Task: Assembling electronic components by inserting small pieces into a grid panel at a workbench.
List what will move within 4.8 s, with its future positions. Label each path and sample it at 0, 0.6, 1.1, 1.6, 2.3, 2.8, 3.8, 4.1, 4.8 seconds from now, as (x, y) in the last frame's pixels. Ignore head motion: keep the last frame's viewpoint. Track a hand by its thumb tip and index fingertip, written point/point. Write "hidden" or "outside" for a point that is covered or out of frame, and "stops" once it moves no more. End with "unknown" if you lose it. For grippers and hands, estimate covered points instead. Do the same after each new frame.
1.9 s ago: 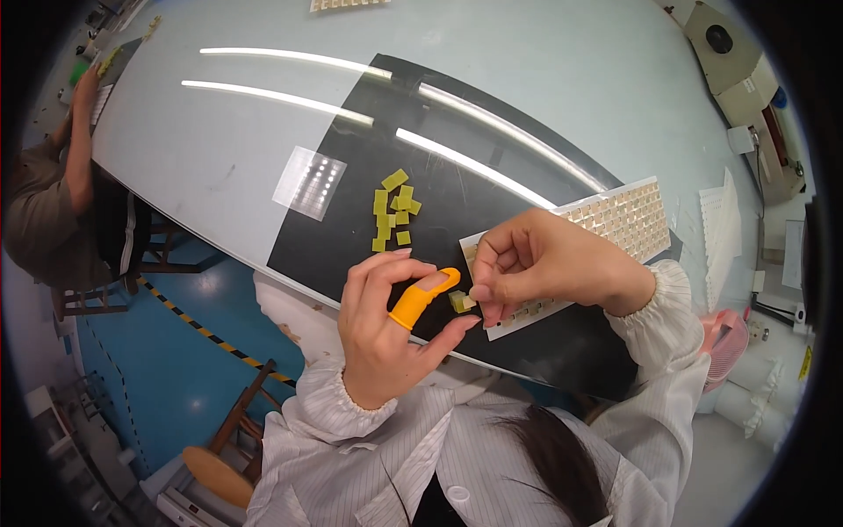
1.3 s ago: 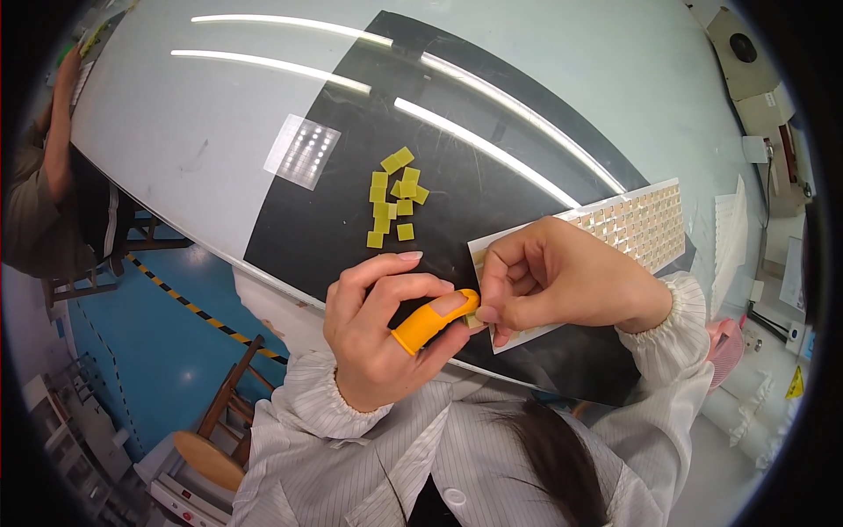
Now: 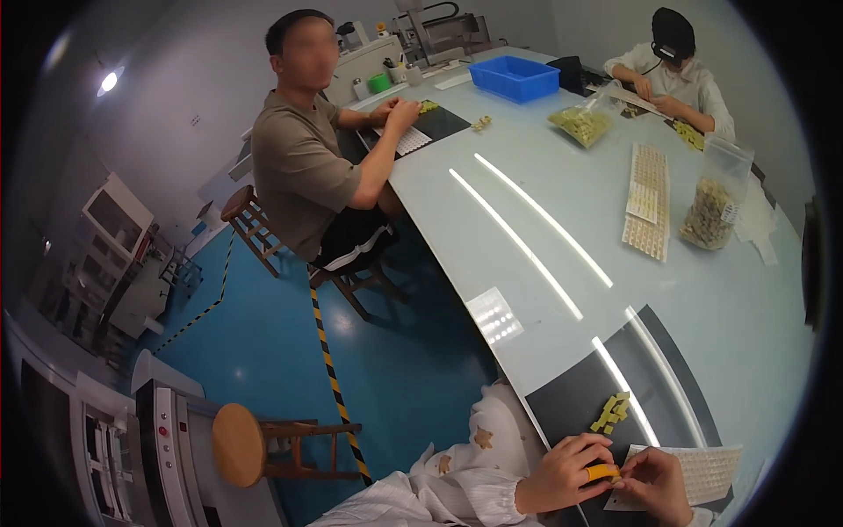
small yellow-green block with tan sticker: (615, 478) (607, 472) (603, 479) (603, 479) (601, 481) (597, 479) (602, 480) (603, 481) (609, 478)
white sheet with grid of tan stickers: (688, 476) (688, 476) (688, 476) (674, 465) (678, 456) (671, 468) stops
left hand: (607, 480)/(609, 467) (593, 476)/(600, 464) (586, 480)/(598, 467) stops
right hand: (619, 476)/(627, 471) (604, 489)/(617, 471) (602, 496)/(613, 481) (608, 497)/(616, 492) (614, 478)/(622, 473) (605, 503)/(615, 492) (605, 501)/(616, 495) (608, 502)/(616, 497) (618, 478)/(616, 480)

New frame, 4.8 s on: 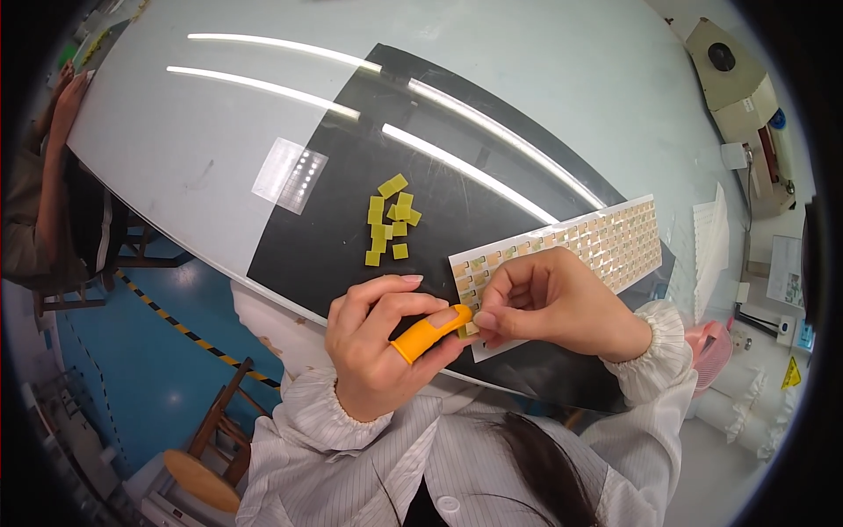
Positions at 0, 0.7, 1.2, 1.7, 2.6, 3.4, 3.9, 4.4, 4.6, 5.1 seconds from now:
small yellow-green block with tan sticker: (469, 328) (465, 332) (466, 334) (463, 325) (559, 283) (539, 287) (489, 177) stops
small yellow-green block with tan sticker: hidden hidden hidden hidden (453, 315) (454, 322) (453, 319) (458, 323) (459, 324) (464, 331)
right hand: (485, 321)/(486, 322) (479, 336)/(480, 327) (478, 336)/(482, 328) (463, 336)/(485, 324) (528, 300)/(573, 276) (514, 305)/(553, 266) (521, 300)/(520, 281) (483, 337)/(487, 322) (486, 333)/(491, 320) (485, 334)/(488, 330)

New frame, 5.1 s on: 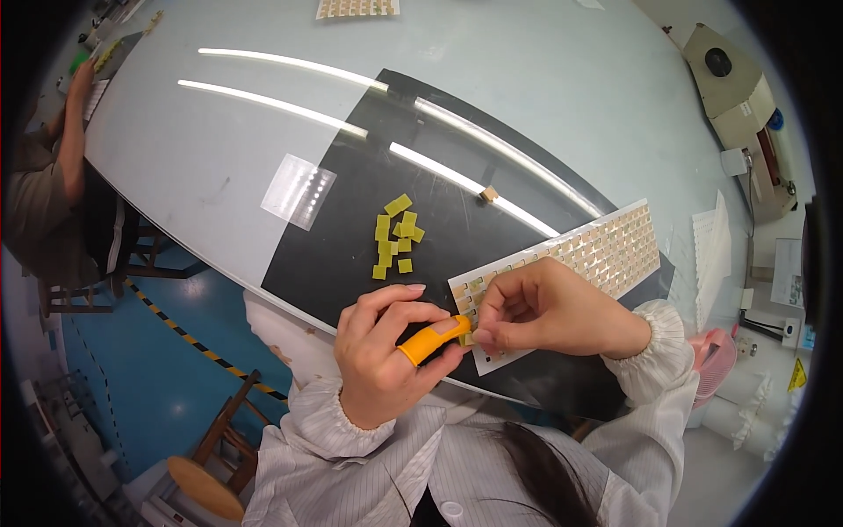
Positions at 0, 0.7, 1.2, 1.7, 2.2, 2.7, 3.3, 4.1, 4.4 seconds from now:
right hand: (484, 341)/(487, 338) (492, 359)/(496, 350) (479, 346)/(479, 343) (481, 347)/(478, 343) (476, 348)/(478, 341) (475, 350)/(479, 328) (470, 341)/(480, 328) (479, 341)/(484, 326) (490, 339)/(497, 329)

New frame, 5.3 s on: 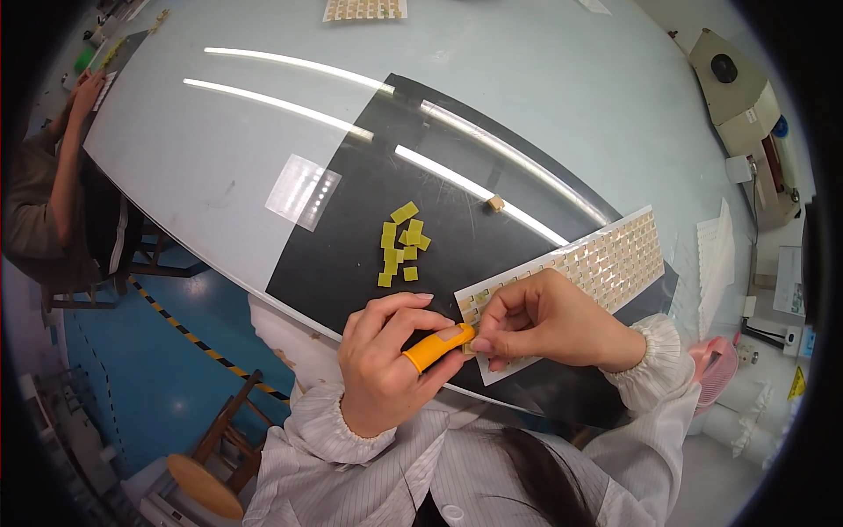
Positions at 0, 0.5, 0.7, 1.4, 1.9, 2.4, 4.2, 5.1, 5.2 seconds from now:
small yellow-green block with tan sticker: (469, 347) (469, 348) (471, 349) (474, 336) (544, 249) (508, 205) stops
small yellow-green block with tan sticker: hidden hidden hidden hidden (475, 325) (458, 330) (490, 322) (484, 340) (483, 343)
right hand: (480, 348)/(483, 350) (480, 351)/(484, 349) (483, 351)/(484, 349) (475, 344)/(495, 336) (535, 259)/(548, 243) (501, 326)/(504, 311) (518, 339)/(524, 334) (499, 335)/(503, 341) (497, 337)/(501, 344)

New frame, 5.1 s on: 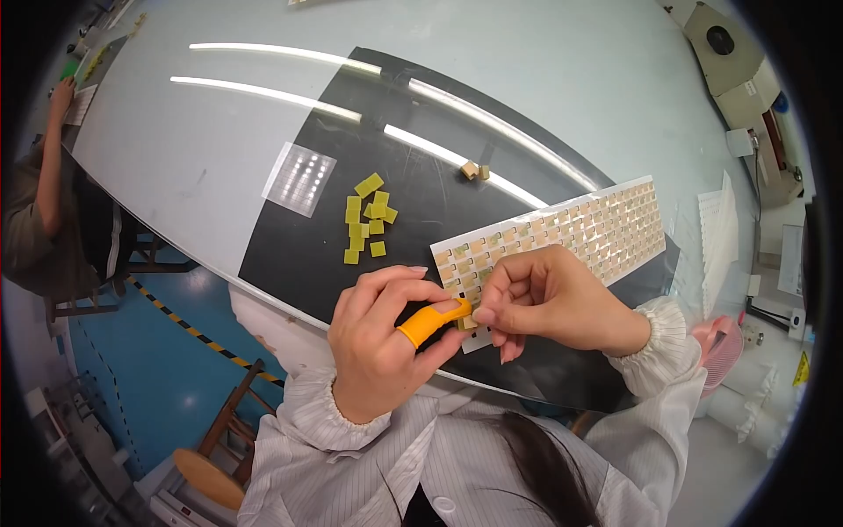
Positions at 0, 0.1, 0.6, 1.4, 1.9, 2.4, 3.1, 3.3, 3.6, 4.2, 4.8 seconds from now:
small yellow-green block with tan sticker: (468, 321) (467, 323) (468, 321) (464, 324) (468, 308) (468, 325) (484, 307) (483, 307) (458, 310) (462, 321) (466, 321)
left hand: (450, 331)/(445, 308) (449, 332)/(444, 311) (454, 332)/(448, 315) (455, 329)/(450, 313) (464, 317)/(456, 303) (454, 325)/(447, 308) (472, 318)/(462, 296) (472, 318)/(464, 299) (451, 319)/(443, 297) (441, 327)/(437, 307) (451, 326)/(443, 306)
right hand: (482, 316)/(488, 322) (480, 318)/(487, 326) (482, 321)/(488, 326) (480, 323)/(486, 325) (470, 309)/(484, 312) (473, 337)/(471, 314) (490, 312)/(492, 303) (490, 309)/(496, 300) (468, 319)/(478, 301) (492, 334)/(490, 318) (494, 326)/(500, 316)

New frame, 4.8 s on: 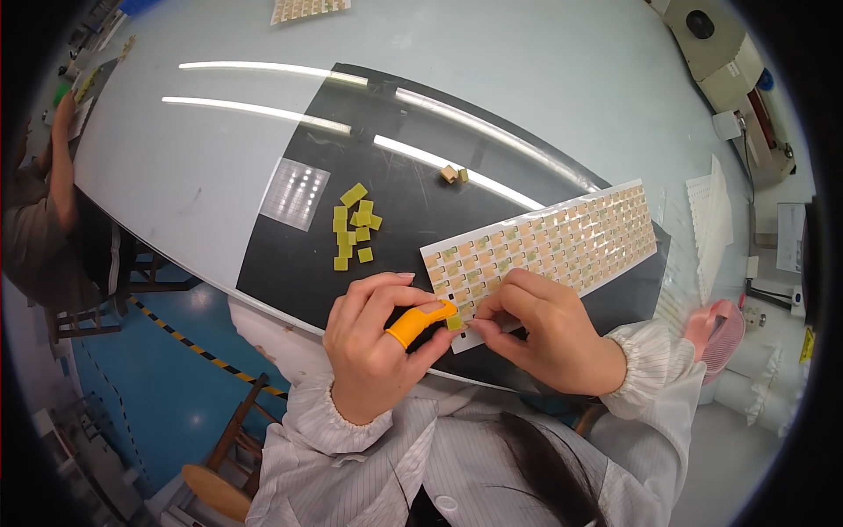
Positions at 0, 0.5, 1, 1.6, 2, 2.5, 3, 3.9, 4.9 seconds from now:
small yellow-green block with tan sticker: (454, 323) (454, 324) (454, 322) (455, 322) (449, 322) (516, 125) stops
right hand: (485, 327)/(490, 317) (472, 323)/(474, 321) (471, 324)/(474, 325) (470, 324)/(476, 322) (455, 335)/(479, 313) (480, 300)/(486, 277) (474, 322)/(479, 306) (465, 325)/(474, 322) (466, 325)/(476, 311)

